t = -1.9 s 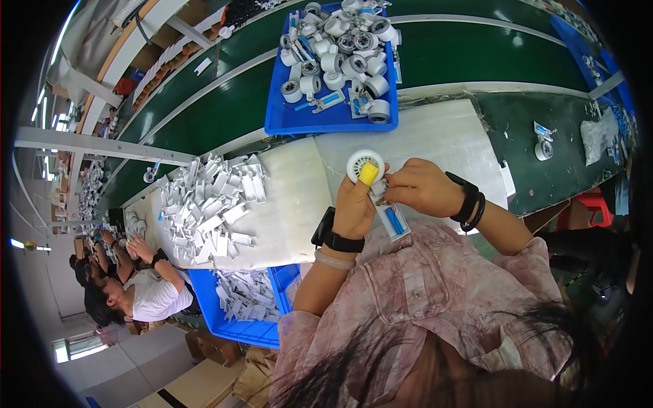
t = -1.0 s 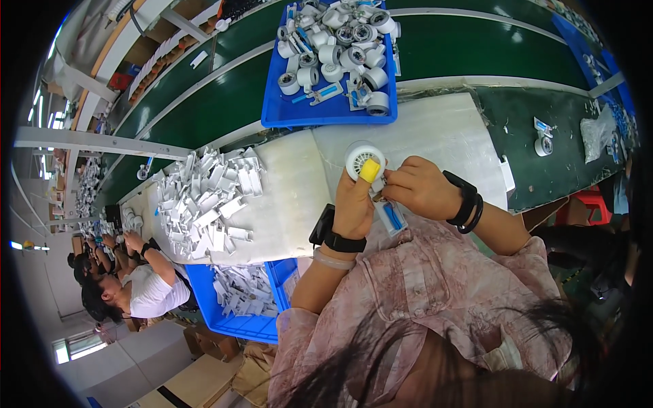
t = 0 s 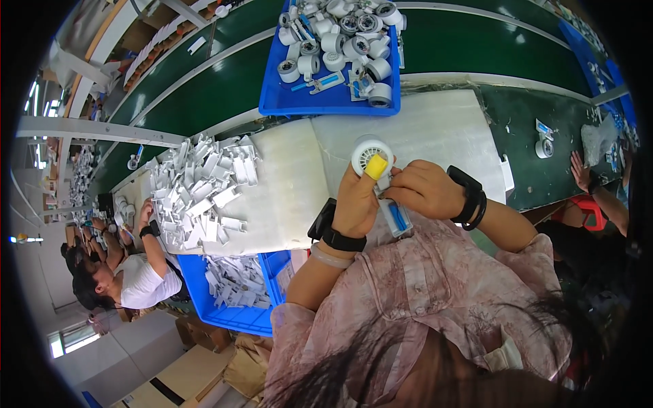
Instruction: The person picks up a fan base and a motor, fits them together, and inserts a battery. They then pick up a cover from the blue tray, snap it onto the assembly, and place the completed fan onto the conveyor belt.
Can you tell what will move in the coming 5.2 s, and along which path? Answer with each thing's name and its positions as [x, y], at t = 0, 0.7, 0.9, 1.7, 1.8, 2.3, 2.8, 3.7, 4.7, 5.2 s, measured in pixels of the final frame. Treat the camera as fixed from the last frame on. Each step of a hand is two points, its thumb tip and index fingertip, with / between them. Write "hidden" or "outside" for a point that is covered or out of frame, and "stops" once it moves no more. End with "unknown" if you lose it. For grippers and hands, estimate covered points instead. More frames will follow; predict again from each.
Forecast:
white handheld fan assembly with blue battery: [384, 184] [382, 183] [382, 182] [381, 178] [382, 179] [384, 194] [389, 195] [397, 199] stops
left hand: [375, 160]/[384, 152] [372, 163]/[382, 154] [371, 159]/[384, 152] [375, 155]/[378, 149] [378, 158]/[379, 151] [386, 173]/[390, 164] [387, 173]/[395, 173] [401, 180]/[410, 182] [402, 180]/[410, 180] [402, 185]/[405, 182]
right hand: [401, 199]/[391, 194] [397, 202]/[388, 198] [401, 196]/[390, 191] [393, 195]/[388, 185] [393, 197]/[388, 188] [405, 211]/[390, 205] [402, 206]/[394, 202] [409, 209]/[403, 204] [407, 213]/[406, 208] [414, 220]/[404, 215]

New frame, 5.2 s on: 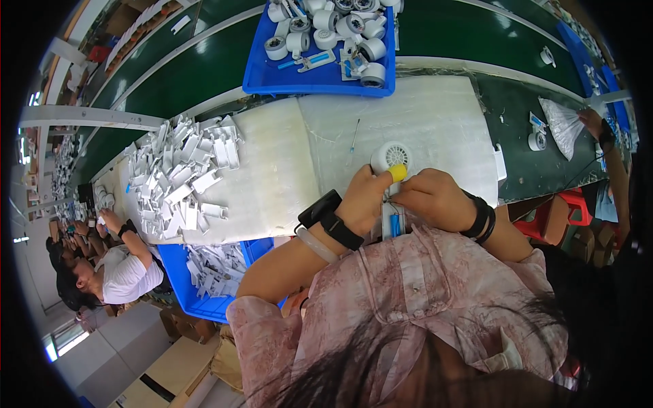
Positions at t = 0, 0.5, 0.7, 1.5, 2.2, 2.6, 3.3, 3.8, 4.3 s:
left hand: [397, 169]/[399, 166] [396, 175]/[389, 167] [397, 174]/[394, 165] [392, 217]/[390, 165] [392, 221]/[393, 167] [391, 217]/[393, 172] [391, 206]/[396, 175] [396, 204]/[395, 172] [399, 205]/[394, 171]
right hand: [409, 207]/[399, 201] [409, 212]/[395, 204] [405, 208]/[396, 200] [410, 210]/[401, 200] [413, 213]/[403, 201] [413, 204]/[410, 197] [417, 188]/[414, 183] stops

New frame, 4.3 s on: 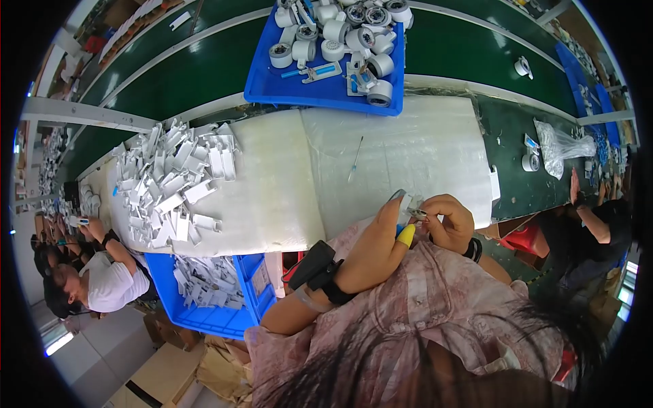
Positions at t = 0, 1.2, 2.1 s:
white handheld fan assembly with blue battery: [409, 209] [406, 211] [395, 214]
left hand: [407, 230]/[403, 196] [407, 234]/[405, 199] [387, 212]/[398, 205]
right hand: [424, 215]/[425, 209] [417, 221]/[420, 214] [420, 207]/[418, 184]

